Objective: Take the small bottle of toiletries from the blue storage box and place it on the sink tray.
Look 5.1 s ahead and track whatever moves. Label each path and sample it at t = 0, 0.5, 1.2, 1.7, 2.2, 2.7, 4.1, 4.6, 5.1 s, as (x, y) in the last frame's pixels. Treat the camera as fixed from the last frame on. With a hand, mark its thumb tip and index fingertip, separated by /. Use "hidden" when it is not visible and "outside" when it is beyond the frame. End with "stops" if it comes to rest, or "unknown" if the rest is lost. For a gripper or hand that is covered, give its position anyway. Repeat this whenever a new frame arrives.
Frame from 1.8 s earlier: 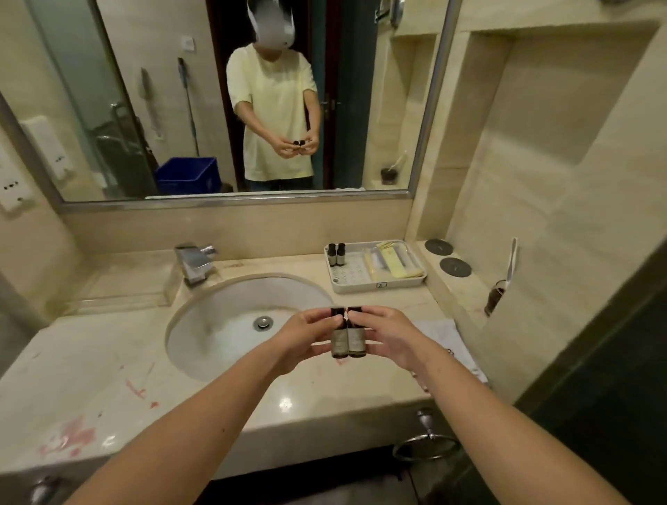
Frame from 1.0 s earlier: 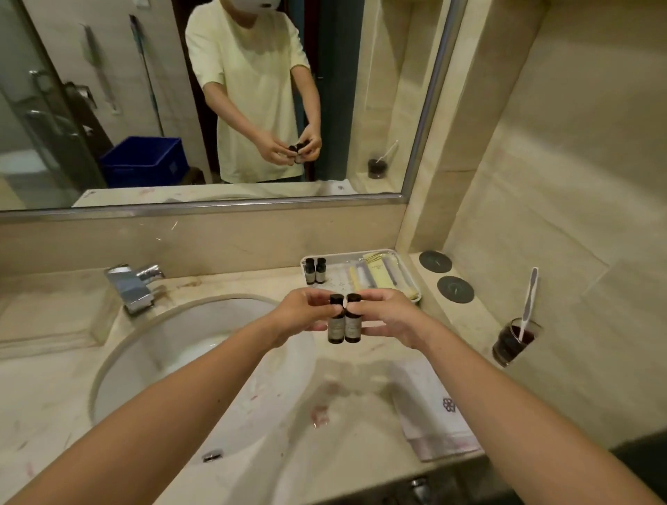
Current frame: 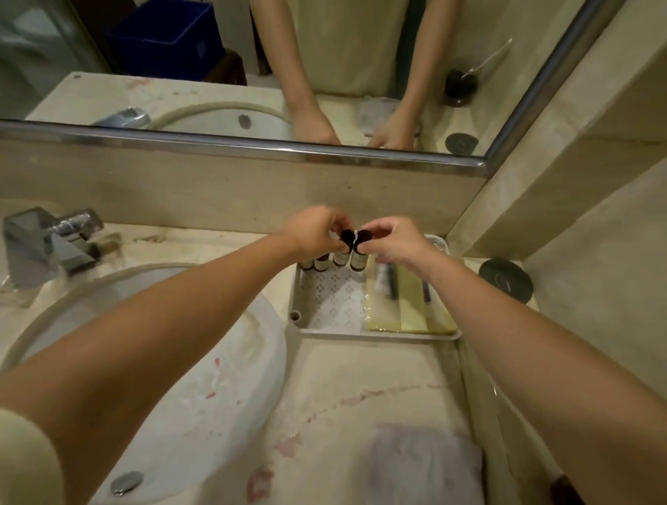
small dark toiletry bottle: (343, 249) (336, 255) (336, 255) (335, 261) (335, 261) (335, 261) hidden hidden hidden
small dark toiletry bottle: (361, 251) (351, 254) (352, 255) (347, 268) (347, 268) (347, 268) hidden hidden hidden
left hand: (348, 250)/(350, 234) (336, 254)/(341, 241) (335, 254)/(339, 224) (297, 283)/(293, 248) (153, 405)/(121, 355) outside unknown
right hand: (360, 250)/(358, 233) (352, 256)/(348, 240) (352, 261)/(350, 231) (328, 284)/(322, 252) (184, 388)/(164, 336) outside unknown

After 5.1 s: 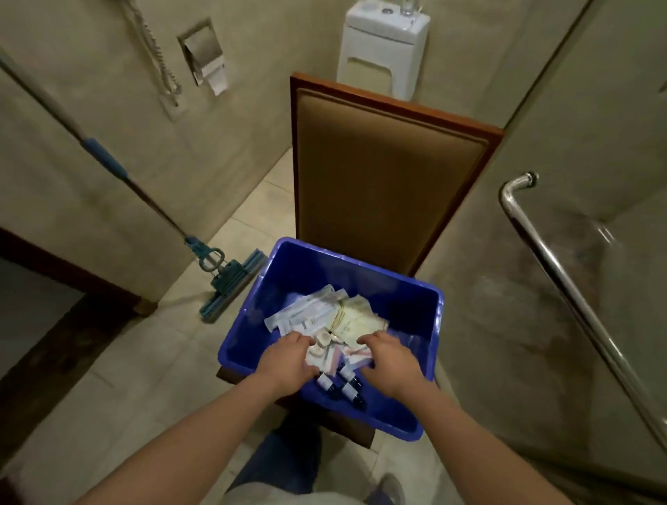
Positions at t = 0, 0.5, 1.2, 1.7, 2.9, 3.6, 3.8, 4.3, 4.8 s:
small dark toiletry bottle: (328, 385) (328, 385) (328, 385) (328, 386) (327, 328) (351, 283) (374, 273) (408, 318) (427, 475)
small dark toiletry bottle: (350, 376) (350, 376) (350, 376) (345, 373) (353, 349) (373, 327) (395, 320) (448, 371) outside
left hand: (319, 364)/(315, 336) (321, 360)/(326, 342) (320, 379)/(332, 368) (319, 379)/(328, 370) (329, 339)/(322, 326) (357, 297)/(343, 278) (381, 292)/(373, 266) (426, 302)/(429, 313) (454, 489)/(452, 475)
right hand: (366, 365)/(359, 337) (355, 377)/(359, 359) (346, 375)/(352, 366) (345, 372)/(348, 369) (353, 354)/(356, 344) (383, 309)/(380, 315) (404, 298)/(400, 303) (473, 336)/(453, 344) outside

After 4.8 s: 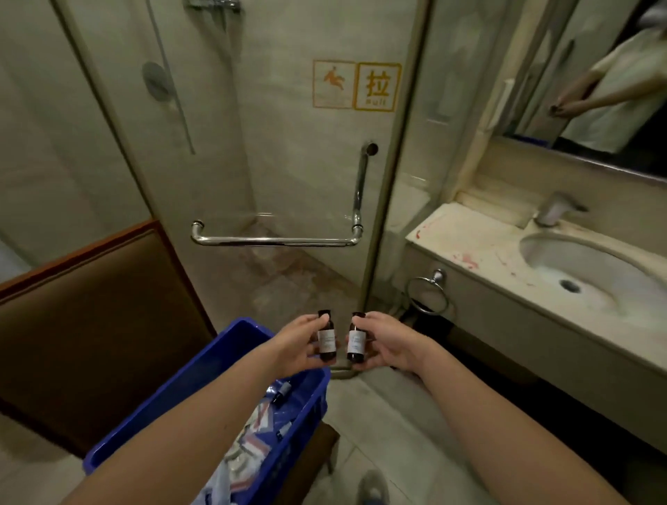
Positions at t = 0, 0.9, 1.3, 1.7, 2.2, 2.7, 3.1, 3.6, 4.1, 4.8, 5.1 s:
small dark toiletry bottle: (326, 336) (547, 319) (646, 324) outside outside outside outside outside outside stops
small dark toiletry bottle: (356, 337) (574, 324) outside outside outside outside outside outside outside stops
left hand: (331, 320)/(330, 324) (564, 309)/(556, 308) outside/(652, 314) outside outside outside outside outside outside outside outside
right hand: (351, 321)/(351, 325) (572, 310)/(564, 309) outside/(664, 314) outside outside outside outside outside outside outside outside

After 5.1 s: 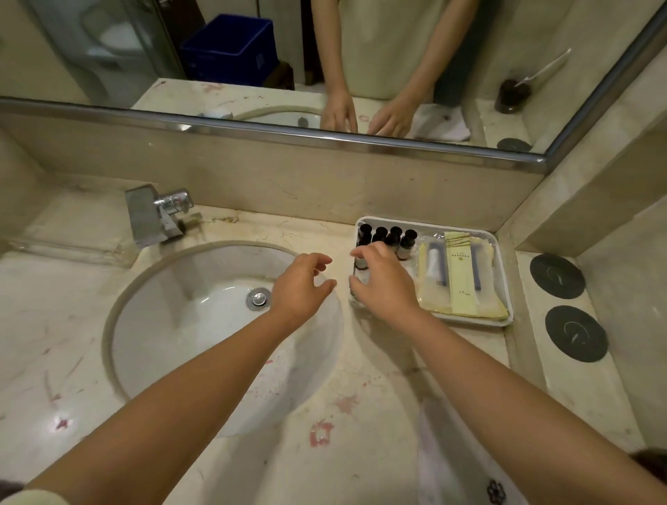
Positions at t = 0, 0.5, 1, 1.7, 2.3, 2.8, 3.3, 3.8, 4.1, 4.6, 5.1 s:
left hand: (334, 278)/(329, 258) (211, 356)/(189, 322) outside outside unknown
right hand: (352, 275)/(352, 253) (227, 357)/(225, 311) outside outside unknown

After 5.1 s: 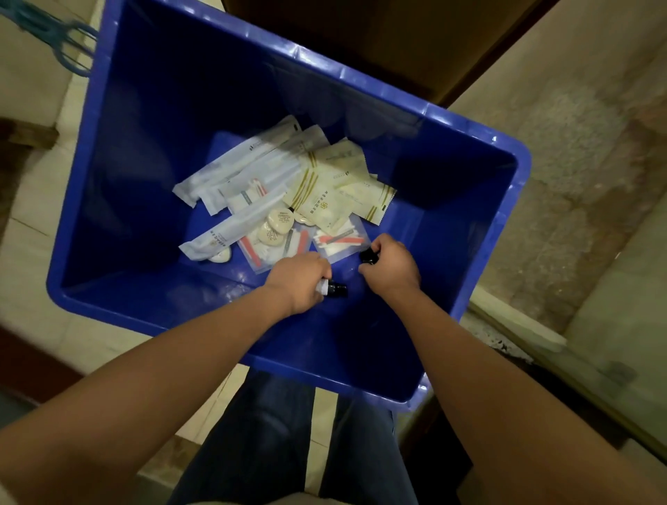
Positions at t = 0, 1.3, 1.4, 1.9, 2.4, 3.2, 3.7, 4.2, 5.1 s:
small dark toiletry bottle: (330, 288) outside outside outside outside outside outside outside outside
small dark toiletry bottle: (371, 256) outside outside outside outside outside outside outside outside
left hand: (322, 292)/(328, 275) outside outside unknown
right hand: (368, 264)/(373, 254) outside outside unknown

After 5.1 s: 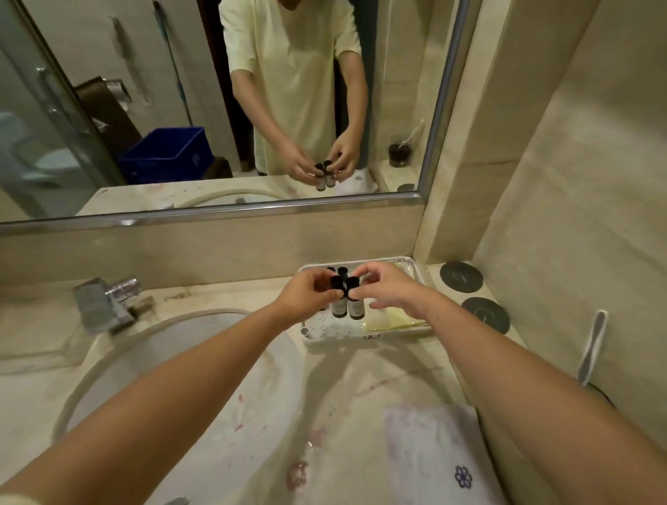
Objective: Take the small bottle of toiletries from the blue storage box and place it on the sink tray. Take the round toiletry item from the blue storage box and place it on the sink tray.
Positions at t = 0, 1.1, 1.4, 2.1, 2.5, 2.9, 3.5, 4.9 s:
small dark toiletry bottle: (355, 299) (344, 289) (343, 290) (344, 291) (344, 291) (344, 291) (344, 291) hidden
left hand: (338, 293)/(340, 283) (335, 287)/(334, 273) (335, 287)/(333, 274) (333, 285)/(330, 265) (320, 308)/(307, 278) (263, 352)/(240, 315) outside unknown
right hand: (349, 292)/(350, 282) (345, 288)/(344, 279) (345, 289)/(343, 280) (348, 288)/(349, 271) (337, 310)/(340, 280) (289, 350)/(281, 308) outside/(6, 464) unknown

